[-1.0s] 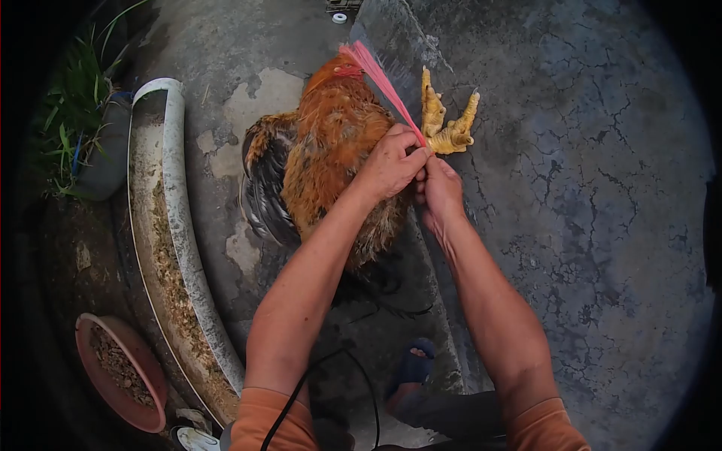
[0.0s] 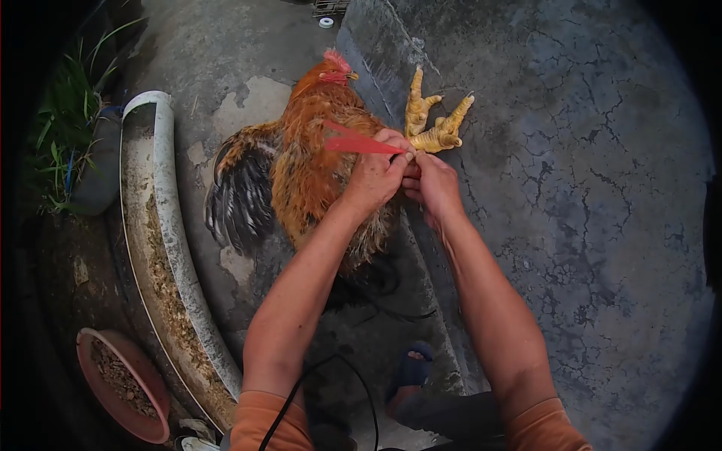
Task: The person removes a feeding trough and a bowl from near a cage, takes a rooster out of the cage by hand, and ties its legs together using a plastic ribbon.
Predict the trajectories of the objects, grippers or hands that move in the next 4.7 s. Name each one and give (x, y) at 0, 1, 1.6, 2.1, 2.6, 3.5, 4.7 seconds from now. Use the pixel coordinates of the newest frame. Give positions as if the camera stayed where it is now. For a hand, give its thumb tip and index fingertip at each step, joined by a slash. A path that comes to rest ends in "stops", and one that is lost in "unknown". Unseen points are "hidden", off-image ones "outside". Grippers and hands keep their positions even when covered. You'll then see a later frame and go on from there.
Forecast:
red plastic ribbon: (378, 147) (376, 144) (377, 137) (373, 137) (398, 130) (407, 139) (405, 134)
left hand: (407, 156)/(409, 152) (407, 157)/(407, 155) (411, 155)/(409, 154) (404, 140)/(404, 142) (417, 146)/(418, 148) (422, 167)/(422, 166) (413, 154)/(414, 169)
right hand: (420, 151)/(406, 158) (424, 152)/(419, 166) (438, 164)/(429, 162) (445, 174)/(445, 176) (446, 200)/(441, 201) (449, 211)/(444, 212) (416, 177)/(430, 172)

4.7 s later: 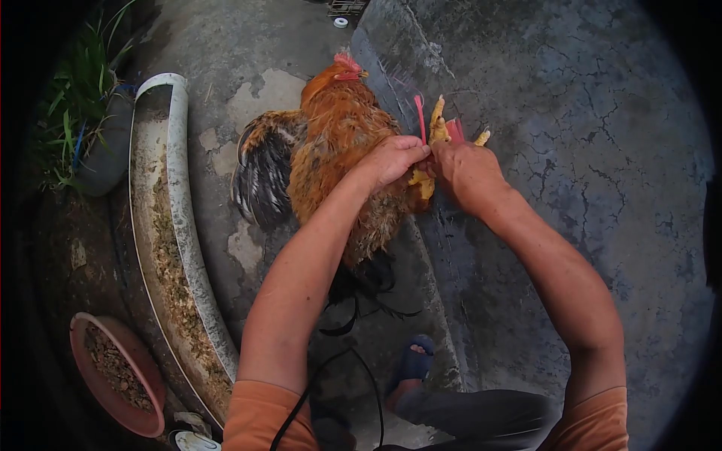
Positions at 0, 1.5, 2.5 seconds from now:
red plastic ribbon: (423, 130) (411, 176) (421, 183)
left hand: (430, 149)/(429, 162) (423, 162)/(420, 157) (392, 209)/(397, 180)
right hand: (433, 169)/(445, 165) (432, 164)/(428, 163) (441, 142)/(443, 138)

